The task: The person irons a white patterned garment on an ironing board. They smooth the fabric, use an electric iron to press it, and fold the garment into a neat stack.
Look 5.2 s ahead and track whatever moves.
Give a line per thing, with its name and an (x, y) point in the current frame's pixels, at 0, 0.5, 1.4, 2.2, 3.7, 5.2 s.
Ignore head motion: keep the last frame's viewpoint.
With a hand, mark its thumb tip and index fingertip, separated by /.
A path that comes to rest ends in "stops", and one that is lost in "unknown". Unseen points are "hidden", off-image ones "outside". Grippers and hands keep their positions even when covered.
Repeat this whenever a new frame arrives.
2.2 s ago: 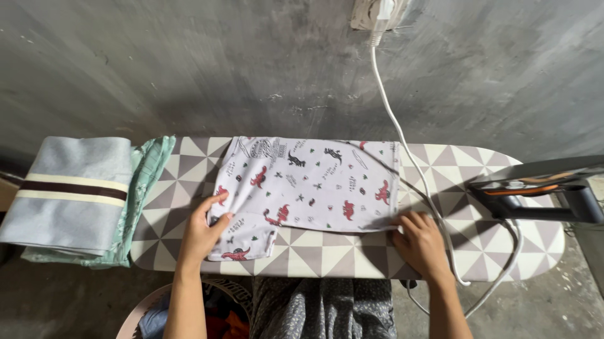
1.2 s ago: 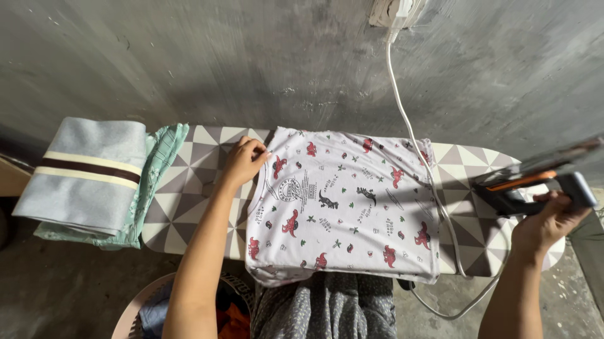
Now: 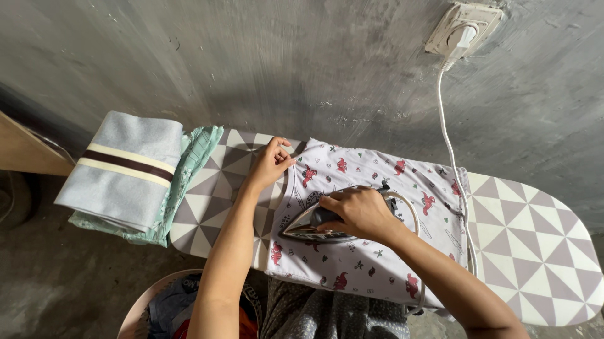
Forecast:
black and orange electric iron: (338, 218) (338, 215) (325, 177) (337, 181) (457, 203) (405, 197)
left hand: (293, 160)/(288, 146) (271, 224)/(263, 223) (269, 227)/(260, 228) (269, 231)/(261, 231) (268, 230)/(262, 228) (263, 230)/(258, 229)
right hand: (320, 231)/(323, 200) (316, 219)/(327, 195) (302, 171)/(322, 154) (312, 174)/(331, 157) (432, 193)/(457, 186) (384, 195)/(398, 175)

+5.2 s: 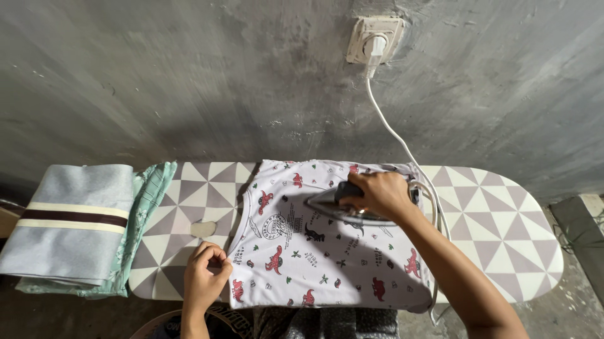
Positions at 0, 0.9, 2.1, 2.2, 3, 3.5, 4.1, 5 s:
white dinosaur-print T-shirt: (327, 235) (322, 241) (321, 242) (321, 241) (323, 243) (326, 241) (297, 243) (288, 247)
black and orange electric iron: (361, 202) (324, 180) (288, 188) (292, 183) (315, 189) (394, 234) (398, 214) (333, 197)
left hand: (228, 261)/(223, 261) (227, 262)/(220, 264) (226, 263)/(218, 266) (227, 263)/(218, 266) (226, 266)/(218, 269) (226, 280)/(222, 282) (226, 212)/(206, 211) (220, 199)/(224, 187)
right hand: (343, 203)/(354, 181) (301, 170)/(317, 153) (266, 184)/(280, 163) (264, 175)/(281, 155) (294, 181)/(311, 164) (376, 226)/(401, 214) (381, 206)/(406, 196) (315, 195)/(329, 176)

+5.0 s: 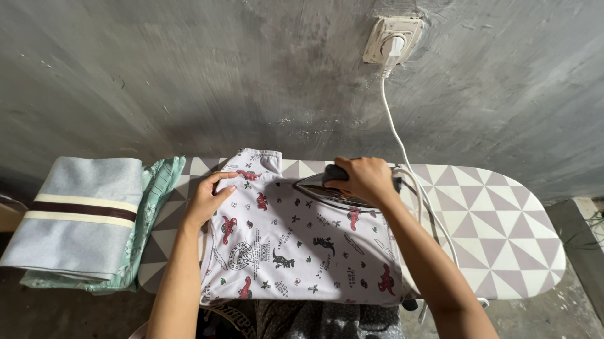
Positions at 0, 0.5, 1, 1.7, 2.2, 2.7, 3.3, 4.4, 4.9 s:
white dinosaur-print T-shirt: (298, 237) (296, 237) (297, 236) (294, 236) (291, 238) (285, 236) (286, 238) (286, 235) (286, 231)
black and orange electric iron: (345, 189) (392, 190) (359, 184) (396, 190) (376, 195) (372, 187) (339, 183) (327, 177) (395, 190)
left hand: (232, 188)/(236, 176) (223, 187)/(226, 173) (224, 184)/(226, 172) (215, 185)/(217, 170) (214, 185)/(217, 170) (205, 183)/(205, 168) (205, 182)/(206, 167) (203, 183)/(203, 167) (215, 184)/(208, 168)
right hand: (328, 186)/(342, 168) (379, 180)/(395, 166) (340, 176)/(356, 160) (379, 180)/(401, 172) (360, 187)/(377, 172) (356, 177)/(374, 165) (322, 177)/(338, 159) (308, 173)/(325, 156) (379, 174)/(399, 169)

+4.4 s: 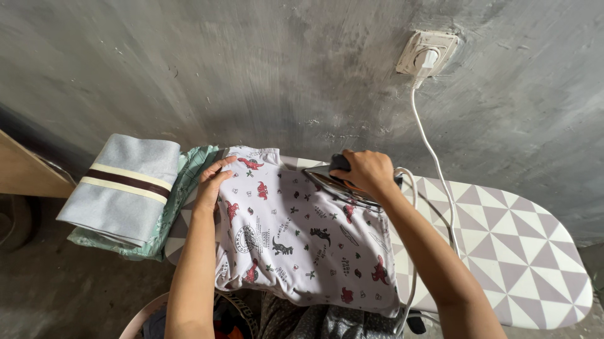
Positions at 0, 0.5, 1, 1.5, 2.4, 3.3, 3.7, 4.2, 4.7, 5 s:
white dinosaur-print T-shirt: (302, 234) (302, 230) (307, 230) (344, 256) (335, 254) (337, 255) (335, 254) (328, 256) (330, 253) (334, 251)
black and orange electric iron: (349, 183) (417, 204) (442, 216) (417, 212) (345, 198) (327, 194) (353, 202) (303, 190) (322, 178) (358, 203)
left hand: (231, 173)/(234, 159) (242, 176)/(238, 160) (368, 257)/(370, 254) (308, 216)/(296, 210) (281, 203)/(270, 192) (279, 202)/(264, 192) (275, 201)/(262, 192) stops
right hand: (331, 176)/(349, 162) (400, 185)/(421, 183) (433, 199)/(456, 202) (399, 202)/(423, 197) (325, 190)/(344, 177) (305, 191)/(320, 175) (334, 203)/(349, 186) (281, 183)/(299, 166) (303, 172)/(317, 155) (346, 209)/(356, 189)

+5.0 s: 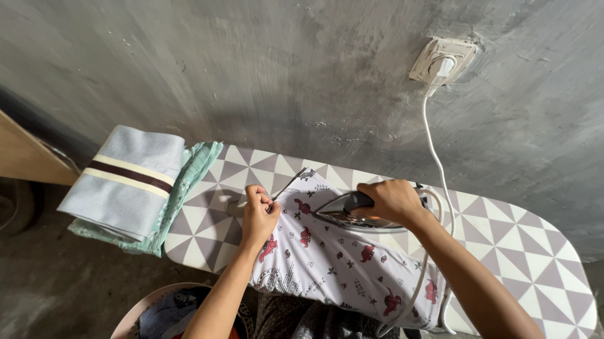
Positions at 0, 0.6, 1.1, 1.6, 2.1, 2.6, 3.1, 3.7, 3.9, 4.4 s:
white dinosaur-print T-shirt: (336, 257) (332, 259) (330, 257) (336, 262) (333, 259) (331, 261) (310, 246) (321, 236) (319, 233) (315, 226)
black and orange electric iron: (363, 211) (312, 192) (331, 182) (491, 244) (556, 258) (555, 265) stops
left hand: (276, 202)/(264, 192) (276, 199)/(261, 189) (274, 200)/(261, 189) (287, 195)/(277, 190) (297, 180)/(295, 176) (291, 176)/(299, 168) (288, 140)/(292, 129) (272, 197)/(271, 175) (220, 259)/(199, 243) (206, 261)/(194, 233)
right hand: (351, 215)/(361, 195) (293, 189)/(309, 171) (315, 167)/(335, 158) (516, 217)/(508, 224) outside/(570, 280) (415, 262)/(418, 254) (377, 243)/(384, 232) (376, 267)/(378, 241) (378, 327)/(368, 287) (407, 281)/(404, 271)

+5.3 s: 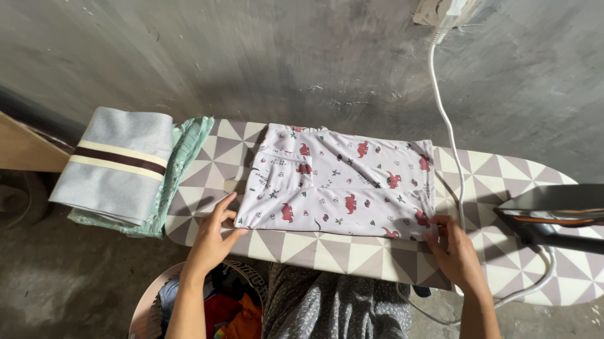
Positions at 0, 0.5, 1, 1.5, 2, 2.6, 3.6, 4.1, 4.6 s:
white dinosaur-print T-shirt: (340, 186) (343, 190) (343, 202) (342, 68) (343, 182) stops
black and orange electric iron: (555, 217) (555, 217) (555, 217) (555, 217) (555, 217) (583, 214) (429, 212) (414, 208) (353, 197)
left hand: (246, 230)/(234, 193) (241, 227)/(236, 194) (223, 189)/(223, 180) (200, 78)/(206, 61) (239, 217)/(243, 209) (301, 214)/(294, 187) (278, 213)/(274, 184) (260, 201)/(255, 186) (255, 203)/(251, 186)
right hand: (427, 233)/(437, 221) (431, 259)/(433, 249) (478, 248)/(485, 237) (506, 135)/(511, 132) (439, 251)/(443, 243) outside (404, 208)/(435, 202) (388, 211)/(413, 198) (326, 196)/(351, 179)

